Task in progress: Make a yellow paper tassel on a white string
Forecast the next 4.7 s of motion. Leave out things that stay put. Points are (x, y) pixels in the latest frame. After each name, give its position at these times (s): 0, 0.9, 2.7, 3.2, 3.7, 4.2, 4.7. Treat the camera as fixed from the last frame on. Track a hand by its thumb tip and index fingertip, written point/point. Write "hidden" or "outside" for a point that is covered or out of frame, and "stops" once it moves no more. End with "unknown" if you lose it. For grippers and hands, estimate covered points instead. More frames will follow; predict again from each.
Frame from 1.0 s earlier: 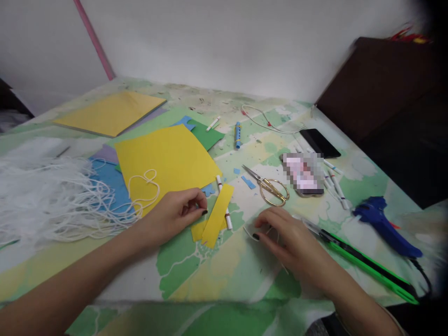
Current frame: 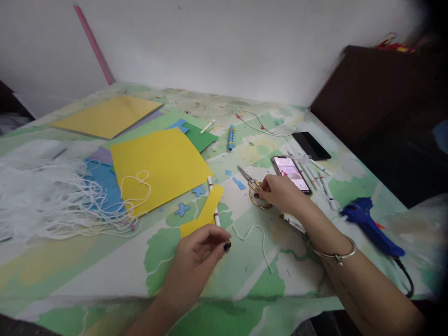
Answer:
tiny yellow paper piece: hidden hidden (229, 267) (242, 294) (238, 287) (235, 282) (235, 280)
blue hot glue gun: (368, 222) (368, 222) (370, 283) (302, 286) (285, 272) (286, 293) (283, 290)
left hand: (228, 244)/(230, 242) (224, 240)/(227, 234) (212, 282)/(225, 285) outside/(237, 324) (208, 310)/(236, 299) (227, 282)/(230, 284) (226, 281)/(225, 285)
right hand: (260, 192)/(265, 193) (263, 186)/(257, 184) (348, 296)/(326, 293) (255, 296)/(256, 306) (246, 286)/(251, 283) (240, 282)/(241, 280) (239, 274)/(240, 279)

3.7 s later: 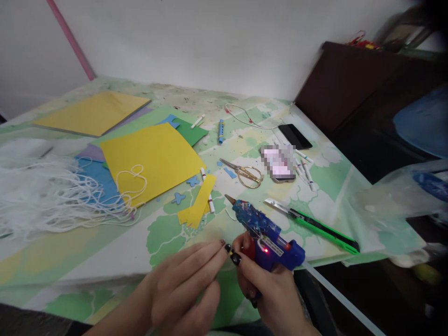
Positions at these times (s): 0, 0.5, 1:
blue hot glue gun: (267, 235) (270, 253) (268, 252)
left hand: (207, 271)/(229, 260) (222, 250)/(224, 251) (221, 250)/(220, 253)

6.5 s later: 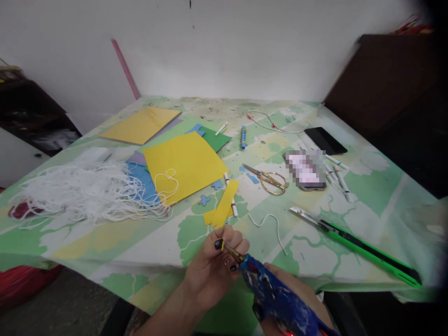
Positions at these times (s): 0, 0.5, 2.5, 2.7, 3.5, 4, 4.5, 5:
short white string: (270, 216) (270, 216) (270, 216) (270, 216) (250, 215) (264, 226) stops
tiny yellow paper piece: (223, 245) (222, 245) hidden hidden (239, 253) stops
blue hot glue gun: (279, 299) (277, 299) hidden (401, 218) (380, 224) stops
left hand: (220, 240)/(221, 249) (221, 240)/(220, 249) (234, 241)/(243, 246) (235, 236)/(244, 239) (230, 267)/(238, 257) (230, 269)/(236, 262) (230, 270)/(236, 263) (228, 272)/(235, 262)

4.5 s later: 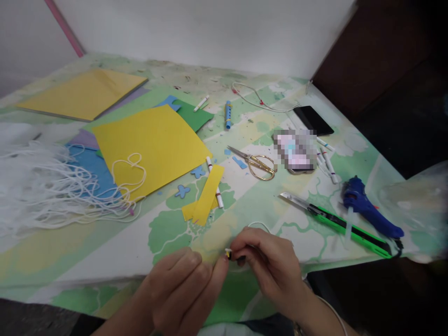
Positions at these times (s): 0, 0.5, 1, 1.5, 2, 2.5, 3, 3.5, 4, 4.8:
short white string: (258, 223) (257, 224) (257, 224) (235, 243) (242, 229) (246, 218) (245, 219) (236, 221) (237, 224) (238, 217)
tiny yellow paper piece: (227, 255) (227, 253) (226, 255) hidden hidden hidden hidden hidden hidden (234, 220)
left hand: (215, 279)/(222, 265) (213, 284)/(222, 265) (213, 280)/(221, 264) (221, 272)/(224, 259) (221, 250)/(227, 244) (225, 235)/(230, 232) (229, 220)/(234, 214) (231, 213)/(232, 212) (229, 213)/(229, 215) (226, 226)/(236, 214)
right hand: (243, 248)/(233, 257) (241, 251)/(230, 260) (241, 253)/(229, 262) (243, 247)/(235, 250) (249, 222)/(240, 219) (248, 224)/(240, 215) (244, 224)/(241, 206) (235, 225)/(231, 209) (232, 233)/(232, 210) (242, 221)/(239, 224)

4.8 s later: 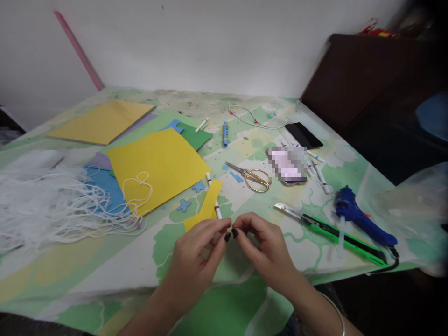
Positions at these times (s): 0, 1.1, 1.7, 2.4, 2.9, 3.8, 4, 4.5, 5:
short white string: (233, 227) hidden (241, 237) (242, 237) (238, 234) hidden hidden (262, 253) (257, 239)
tiny yellow paper piece: (230, 231) hidden hidden hidden (240, 229) (237, 245) (238, 248) (251, 222) (241, 199)
long yellow paper strip: (210, 200) (210, 200) (210, 200) (210, 200) (210, 200) (210, 200) (210, 200) (206, 212) (198, 192)
left hand: (223, 236)/(232, 224) (227, 242)/(236, 232) (212, 251)/(236, 233) (224, 266)/(234, 234) (219, 252)/(218, 262) (218, 263)/(221, 269) (220, 272)/(217, 280) (199, 223)/(190, 228) (191, 200)/(184, 195)
right hand: (237, 231)/(234, 234) (241, 235)/(241, 238) (245, 232)/(246, 237) (246, 230)/(248, 235) (241, 231)/(242, 232) (237, 249)/(243, 245) (243, 251)/(249, 246) (253, 226)/(258, 216) (249, 217)/(253, 208)

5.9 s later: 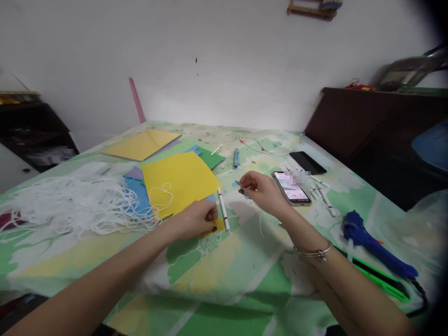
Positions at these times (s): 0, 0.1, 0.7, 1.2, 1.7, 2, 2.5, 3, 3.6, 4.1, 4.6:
short white string: (260, 224) (259, 221) (259, 224) hidden hidden hidden hidden (233, 201) stops
fringed yellow paper strip: (218, 225) (218, 223) (214, 188) (211, 187) (210, 181) (210, 181) (212, 181) (214, 185) (209, 205) (210, 205) (205, 203)
left hand: (212, 225)/(213, 224) (214, 222)/(214, 221) (221, 184)/(213, 190) (218, 182)/(211, 187) (212, 178)/(205, 185) (211, 177)/(206, 185) (212, 178)/(208, 182) (213, 181)/(206, 185) (213, 204)/(211, 197) (210, 203)/(213, 195) (207, 198)/(213, 190)
right hand: (243, 191)/(240, 187) (244, 191)/(240, 187) (240, 195)/(231, 190) (229, 202)/(225, 203) (231, 199)/(232, 187) (234, 199)/(245, 167) (232, 201)/(250, 165) (247, 193)/(238, 178) (243, 202)/(235, 203) (246, 200)/(236, 196) (249, 190)/(240, 186)

